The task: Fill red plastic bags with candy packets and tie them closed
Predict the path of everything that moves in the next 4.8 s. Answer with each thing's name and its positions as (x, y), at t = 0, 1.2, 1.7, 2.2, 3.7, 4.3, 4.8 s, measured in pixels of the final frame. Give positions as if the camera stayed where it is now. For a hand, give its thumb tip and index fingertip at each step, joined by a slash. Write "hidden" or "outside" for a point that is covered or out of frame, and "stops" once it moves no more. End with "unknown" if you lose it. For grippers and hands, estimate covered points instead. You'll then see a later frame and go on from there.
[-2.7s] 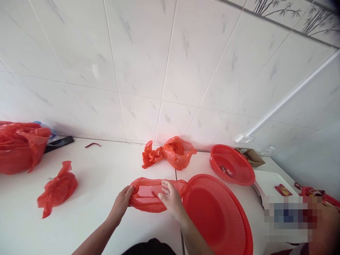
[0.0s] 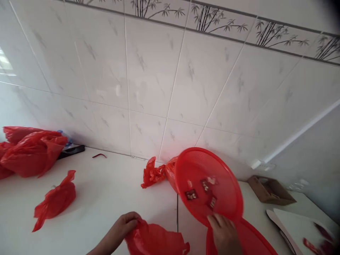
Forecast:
red plastic bag: (157, 241) outside outside outside (147, 234) (148, 240) (146, 238)
red plastic colander basket: (209, 188) (156, 232) (167, 238) outside outside stops
red plastic colander basket: (250, 241) outside (252, 225) stops
handful of pink and red candy packets: (206, 184) (166, 218) (178, 230) outside outside outside (203, 254)
pair of dark red candy packets: (201, 198) (157, 240) (166, 250) outside outside stops
left hand: (142, 217)/(143, 222) (131, 240)/(125, 249) (141, 248)/outside (127, 217)/(130, 207) (131, 211)/(124, 221) (127, 215)/(123, 221) (127, 214)/(122, 221)
right hand: (219, 223)/(208, 216) outside outside outside outside outside outside

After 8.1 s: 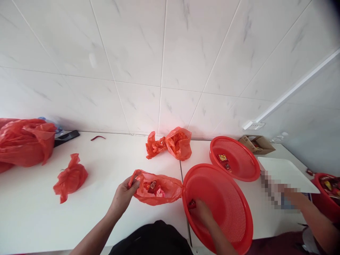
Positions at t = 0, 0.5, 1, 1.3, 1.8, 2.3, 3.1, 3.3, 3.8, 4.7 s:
red plastic bag: (156, 188) (156, 189) (154, 190) (151, 187) (149, 185) (154, 197) (153, 187) (155, 186) stops
handful of pink and red candy packets: (156, 188) (154, 190) (150, 188) (149, 186) (148, 188) hidden hidden hidden hidden hidden
pair of dark red candy packets: (190, 204) (175, 193) (158, 190) (156, 190) (154, 186) hidden hidden hidden hidden hidden
left hand: (141, 180)/(140, 186) (142, 180)/(142, 184) (137, 182)/(136, 188) (132, 175)/(131, 181) (130, 178)/(133, 178) (143, 192)/(146, 198) (140, 174)/(142, 180) (150, 184)/(149, 183) (149, 175)/(149, 178) (149, 179)/(149, 181)

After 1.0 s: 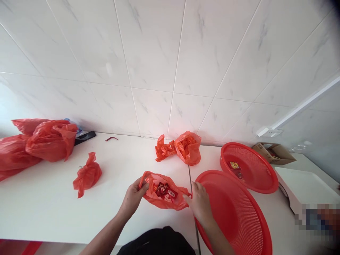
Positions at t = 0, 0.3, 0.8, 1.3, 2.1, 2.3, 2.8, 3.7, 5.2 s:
red plastic bag: (165, 192) (162, 189) (162, 186) (168, 199) (165, 189) (167, 188) (165, 186) (166, 188) (158, 197)
left hand: (149, 182)/(148, 189) (145, 176)/(143, 181) (143, 178)/(146, 179) (156, 192)/(159, 199) (153, 176)/(155, 181) (161, 186)/(160, 184) (160, 177)/(160, 180) (160, 181)/(160, 183) (151, 217)/(160, 190)
right hand: (187, 195)/(189, 184) (191, 187)/(189, 191) (184, 178)/(186, 183) (187, 176)/(179, 177) (167, 171)/(159, 178) (165, 167)/(158, 171) (168, 167)/(160, 168) (170, 179)/(165, 175) (168, 204)/(162, 190)

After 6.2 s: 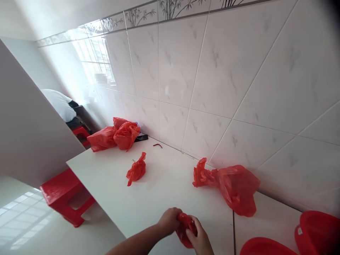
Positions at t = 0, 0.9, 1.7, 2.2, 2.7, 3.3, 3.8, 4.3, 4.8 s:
red plastic bag: (186, 229) (146, 178) stops
red plastic bag: (202, 175) (202, 175) (202, 175) (200, 163) (187, 193) (186, 228) (203, 217) (226, 218) (203, 215)
left hand: (180, 224)/(182, 224) (175, 195)/(180, 183) (193, 194)/(197, 188) (197, 184)/(200, 170) (176, 227)/(185, 218) (184, 216)/(184, 209) (202, 234)/(197, 223) (179, 189)/(176, 191) (189, 195)/(190, 195)
right hand: (188, 229)/(186, 219) outside/(202, 239) unknown

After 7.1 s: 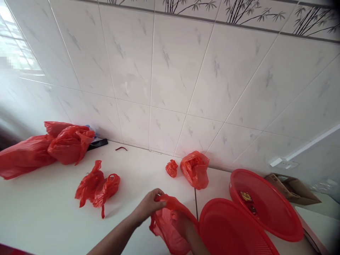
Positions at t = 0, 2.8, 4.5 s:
red plastic bag: (173, 225) (164, 204) (168, 234)
red plastic colander basket: (235, 230) (235, 230) (267, 230)
red plastic colander basket: (266, 205) (265, 201) (174, 188)
handful of yellow and red candy packets: (248, 201) (250, 197) (173, 198)
left hand: (164, 205)/(165, 200) (146, 192)/(144, 194) (161, 206)/(163, 208)
right hand: (170, 216)/(171, 214) (275, 210)/(271, 208) (225, 254)/(226, 244)

